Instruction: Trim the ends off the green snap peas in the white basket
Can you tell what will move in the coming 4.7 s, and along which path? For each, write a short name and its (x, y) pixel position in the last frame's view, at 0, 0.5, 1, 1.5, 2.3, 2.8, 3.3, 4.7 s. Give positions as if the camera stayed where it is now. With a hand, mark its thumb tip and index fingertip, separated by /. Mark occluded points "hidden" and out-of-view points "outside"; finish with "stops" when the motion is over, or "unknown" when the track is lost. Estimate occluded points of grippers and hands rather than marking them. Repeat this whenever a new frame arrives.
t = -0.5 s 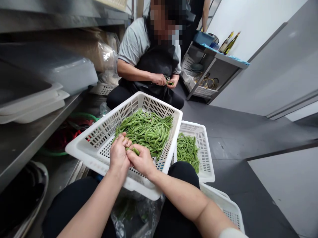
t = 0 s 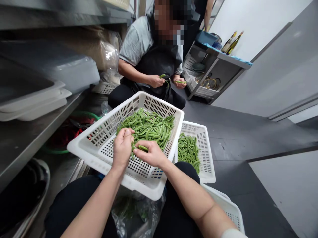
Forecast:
handful of green snap peas: (141, 148) (161, 130) (151, 134) (142, 138) (139, 147) (140, 148) (138, 159) hidden
left hand: (130, 130)/(133, 133) (141, 136)/(143, 140) outside/(137, 203) (142, 205)/(141, 216) (136, 159)/(134, 168) (131, 158)/(129, 165) (132, 149)/(124, 159) unknown
right hand: (134, 151)/(138, 154) (154, 126)/(155, 130) (129, 152)/(129, 154) (132, 141)/(137, 141) (136, 140)/(138, 141) (137, 145)/(138, 144) (131, 155)/(132, 151) (132, 153)/(132, 156)

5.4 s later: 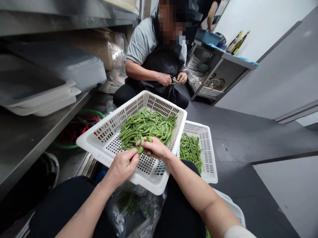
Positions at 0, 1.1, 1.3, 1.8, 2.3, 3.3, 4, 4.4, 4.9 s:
handful of green snap peas: (142, 145) (161, 136) (194, 139) hidden hidden hidden hidden hidden hidden
handful of green snap peas: hidden hidden hidden hidden (133, 149) (146, 147) (126, 148) (135, 146) (135, 144)
left hand: (138, 155)/(135, 163) (134, 150)/(125, 162) (138, 194)/(132, 197) (136, 192)/(142, 191) (130, 152)/(129, 158) (137, 150)/(130, 160) (116, 150)/(109, 157) (124, 146)/(124, 151) (131, 149)/(129, 154)
right hand: (139, 145)/(137, 145) (156, 133)/(157, 134) (189, 130)/(190, 130) (150, 144)/(147, 144) (136, 149)/(133, 150) (140, 134)/(145, 149) (128, 157)/(130, 158) (133, 149)/(135, 151) (136, 145)/(136, 147)

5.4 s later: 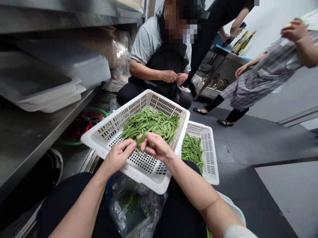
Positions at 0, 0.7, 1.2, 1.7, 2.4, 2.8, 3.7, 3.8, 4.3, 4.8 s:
handful of green snap peas: (141, 141) hidden hidden hidden hidden (146, 142) (150, 151) (148, 152) (147, 139) hidden
left hand: (136, 145)/(132, 153) (117, 139)/(117, 141) (124, 138)/(120, 149) (128, 141)/(123, 149) (122, 137)/(121, 141) (141, 148)/(141, 152) (132, 138)/(130, 145) (141, 142)/(133, 151) (135, 136)/(127, 148) (120, 137)/(117, 135)
right hand: (145, 130)/(142, 138) (138, 127)/(138, 128) (136, 141)/(139, 143) unknown

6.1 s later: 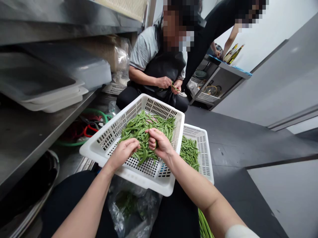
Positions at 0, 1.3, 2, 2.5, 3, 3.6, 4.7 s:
handful of green snap peas: hidden hidden (144, 143) (143, 149) (144, 156) (144, 137) (143, 144)
left hand: (139, 144)/(137, 150) (133, 221)/(144, 204) (134, 164)/(132, 170) (140, 159)/(139, 167) unknown
right hand: (148, 129)/(147, 132) (188, 137)/(189, 134) (143, 145)/(146, 147) (140, 148)/(141, 149) (145, 154)/(140, 152) (145, 129)/(146, 132) (142, 136)/(146, 142)

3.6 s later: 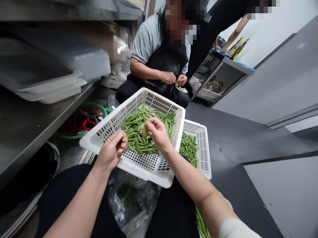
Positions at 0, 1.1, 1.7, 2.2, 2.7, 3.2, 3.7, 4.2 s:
handful of green snap peas: (145, 131) (144, 137) (149, 142) (139, 143) (136, 147) (141, 134) (142, 138) (141, 143)
left hand: (128, 132)/(123, 143) (140, 145)/(139, 152) (125, 138)/(127, 142) (139, 137)/(131, 146) (136, 141)/(128, 153) (123, 138)/(117, 146) (130, 141)/(132, 142) (138, 146)/(136, 151)
right hand: (145, 123)/(147, 126) (143, 130)/(147, 136) (147, 139)/(139, 134) (134, 152)/(142, 148) (139, 150)/(135, 158) (138, 134)/(139, 136) (138, 143)/(139, 141) (138, 147)/(145, 147)

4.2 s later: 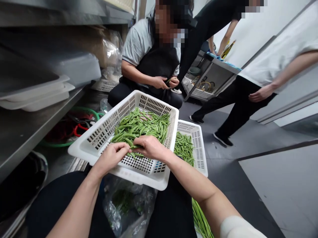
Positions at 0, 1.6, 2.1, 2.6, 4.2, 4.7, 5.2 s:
handful of green snap peas: (134, 147) hidden (196, 137) hidden hidden hidden hidden

